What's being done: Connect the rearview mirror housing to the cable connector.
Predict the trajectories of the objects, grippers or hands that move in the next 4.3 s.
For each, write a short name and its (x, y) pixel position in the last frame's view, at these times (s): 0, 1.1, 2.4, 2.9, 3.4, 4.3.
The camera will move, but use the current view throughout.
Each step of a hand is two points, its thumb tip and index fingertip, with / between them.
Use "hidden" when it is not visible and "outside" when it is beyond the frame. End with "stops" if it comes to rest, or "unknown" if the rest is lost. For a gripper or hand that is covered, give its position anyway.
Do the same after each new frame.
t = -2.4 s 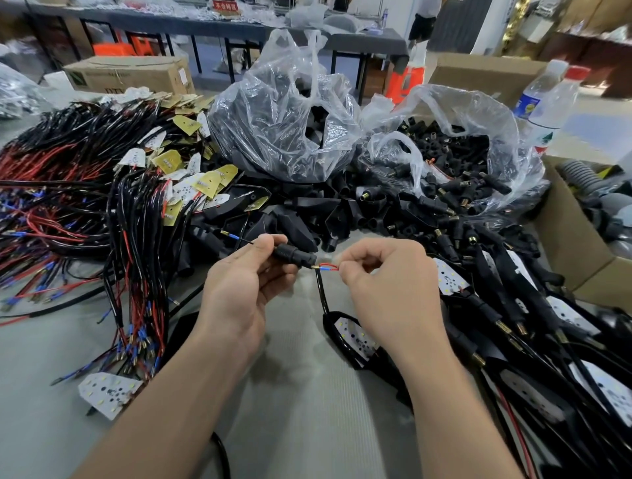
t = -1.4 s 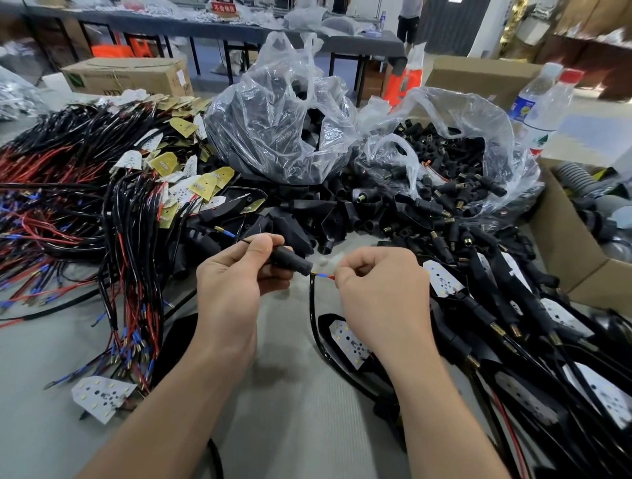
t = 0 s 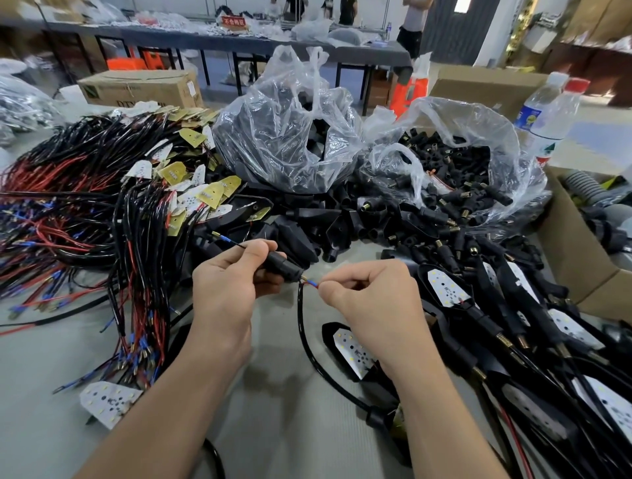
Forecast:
black cable connector with brass tip: (284, 267) (299, 268) (292, 263) (284, 258) (284, 258) (294, 264)
black cable with LED board: (304, 341) (314, 341) (315, 340) (313, 325) (312, 331) (315, 347)
left hand: (261, 242)/(280, 248) (276, 241)/(294, 244) (270, 242)/(293, 250) (262, 238)/(283, 243) (262, 238)/(284, 246) (271, 244)/(295, 252)
right hand: (321, 285)/(315, 283) (329, 284)/(326, 289) (310, 268)/(314, 287) (324, 270)/(316, 281) (332, 264)/(313, 263) (317, 273)/(326, 303)

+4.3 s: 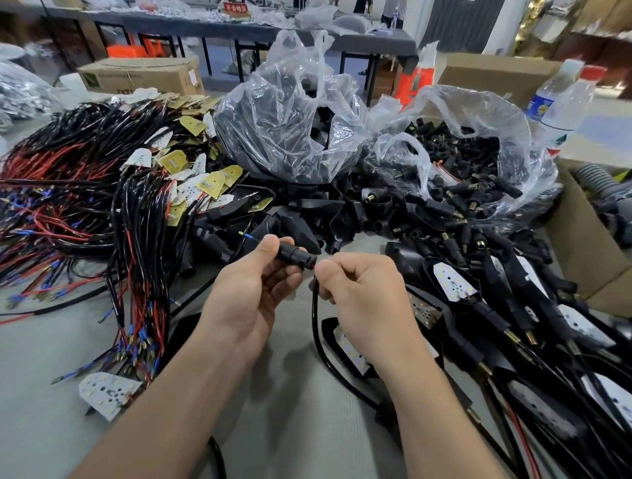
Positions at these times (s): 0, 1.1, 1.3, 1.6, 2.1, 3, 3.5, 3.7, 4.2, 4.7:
black cable connector with brass tip: (296, 256) (292, 252) (293, 254) (293, 253) (303, 257) (240, 285) (287, 276) (296, 284) (392, 209) (381, 217)
black mirror housing: (389, 420) (389, 420) (389, 420) (389, 420) hidden hidden hidden hidden (359, 281) (342, 277)
black cable with LED board: (318, 341) (311, 339) (311, 339) (308, 341) (327, 357) (305, 390) (215, 258) (221, 268) (455, 171) (459, 181)
left hand: (273, 235)/(298, 244) (270, 231)/(292, 240) (271, 233)/(294, 241) (270, 231)/(294, 238) (278, 237)/(292, 234) (203, 222)/(215, 223) (109, 198)/(113, 199) (97, 207)/(98, 207) (347, 298)/(349, 261) (348, 312)/(357, 264)
right hand: (321, 265)/(329, 296) (329, 248)/(317, 260) (319, 250)/(318, 264) (328, 249)/(314, 262) (305, 270)/(296, 267) (251, 304)/(259, 339) (295, 281)/(319, 294) (308, 291)/(316, 294) (363, 232)/(354, 231) (350, 239)/(343, 241)

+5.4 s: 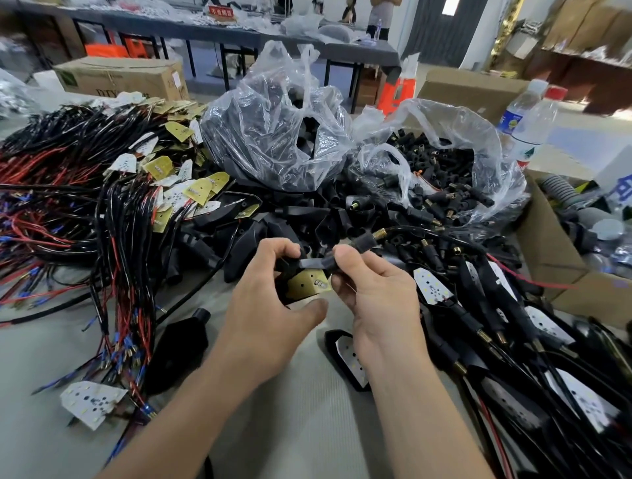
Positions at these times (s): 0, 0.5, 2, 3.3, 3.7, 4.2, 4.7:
black cable connector with brass tip: (362, 242) (360, 241) (377, 251) (336, 255) (333, 254) (359, 250) (341, 257)
black mirror housing: (299, 277) (307, 288) (307, 264) (286, 264) (285, 264) (284, 268) (294, 271)
black cable with LED board: (439, 235) (420, 230) (446, 265) (436, 259) (433, 251) (445, 259) (432, 264)
left hand: (327, 305)/(304, 256) (327, 299)/(315, 269) (298, 257)/(299, 262) (275, 238)/(291, 258) (264, 237)/(290, 267) (262, 236)/(277, 275) (275, 243)/(281, 261)
right hand: (331, 251)/(330, 259) (334, 245)/(328, 269) (343, 249)/(349, 250) (345, 247)/(336, 256) (338, 236)/(336, 261) (335, 245)/(334, 264) (346, 241)/(344, 255)

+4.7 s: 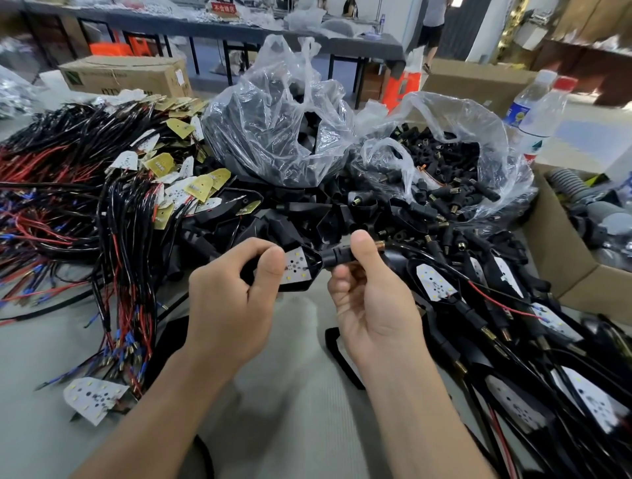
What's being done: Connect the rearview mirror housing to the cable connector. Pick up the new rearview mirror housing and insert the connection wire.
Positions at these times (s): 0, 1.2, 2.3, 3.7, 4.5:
black mirror housing: (293, 268) (290, 272) (294, 258) (366, 276) (366, 276)
black cable with LED board: (434, 260) (434, 269) (438, 242) hidden (436, 377)
left hand: (275, 240)/(282, 258) (276, 241)/(293, 276) (272, 248)/(289, 270) (324, 277)/(318, 270) (301, 257)/(301, 232)
right hand: (347, 237)/(345, 251) (325, 274)/(321, 251) (384, 235)/(372, 263) (407, 302)/(416, 267) (351, 219)/(357, 188)

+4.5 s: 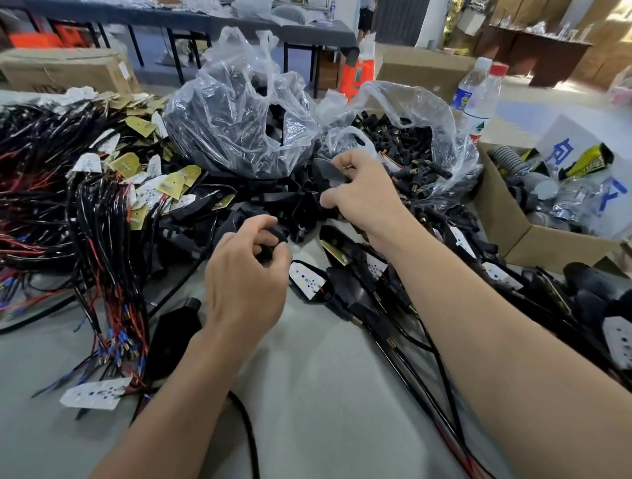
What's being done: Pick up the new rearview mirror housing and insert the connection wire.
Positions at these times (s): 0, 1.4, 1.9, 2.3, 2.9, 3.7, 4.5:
black mirror housing: (328, 176) (331, 186) (223, 222) (142, 205) (123, 207) (130, 208) (168, 206)
black cable with LED board: hidden hidden hidden (192, 203) (185, 196) (292, 105) (326, 297)
left hand: (282, 242)/(279, 219) (304, 238)/(299, 224) (227, 220)/(248, 215) (134, 194)/(162, 186) (108, 196)/(145, 187) (109, 199)/(141, 193) (150, 190)/(189, 195)
right hand: (324, 203)/(327, 174) (342, 170)/(345, 164) (282, 237)/(260, 237) (215, 199)/(195, 194) (203, 176)/(198, 182) (339, 61)/(320, 37) (286, 207)/(286, 215)

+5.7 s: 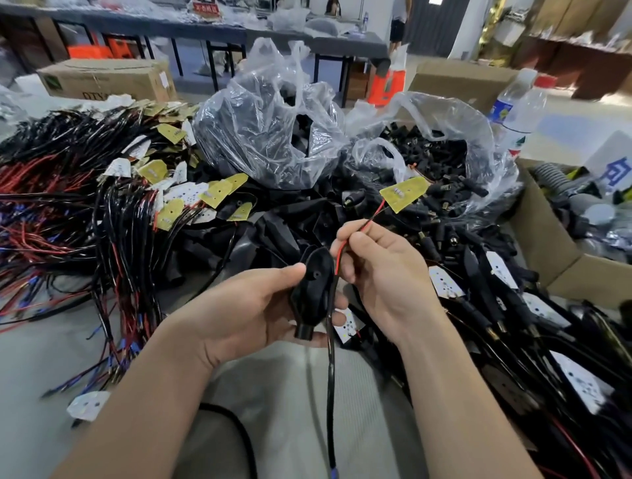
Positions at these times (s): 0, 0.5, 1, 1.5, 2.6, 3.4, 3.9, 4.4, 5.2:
black mirror housing: (313, 288) (310, 292) (278, 257) (305, 280) (297, 246) (247, 221) (239, 218) (260, 228) (216, 213)
black cable with LED board: (331, 321) (321, 315) (300, 295) (394, 215) (318, 290) (347, 254) (363, 235) (404, 261) (280, 259)
left hand: (308, 266)/(344, 285) (315, 262)/(346, 282) (275, 230)/(306, 242) (305, 257)/(329, 269) (280, 231)/(314, 230) (226, 210)/(263, 206) (225, 209)/(254, 186) (239, 213)/(265, 191) (190, 210)/(205, 175)
right hand: (349, 241)/(339, 238) (350, 240)/(335, 237) (290, 314)/(313, 329) (360, 234)/(354, 246) (302, 292)/(314, 251) (385, 263)/(367, 263) (410, 257)/(403, 203) (302, 252)/(301, 265) (292, 258)/(295, 283)

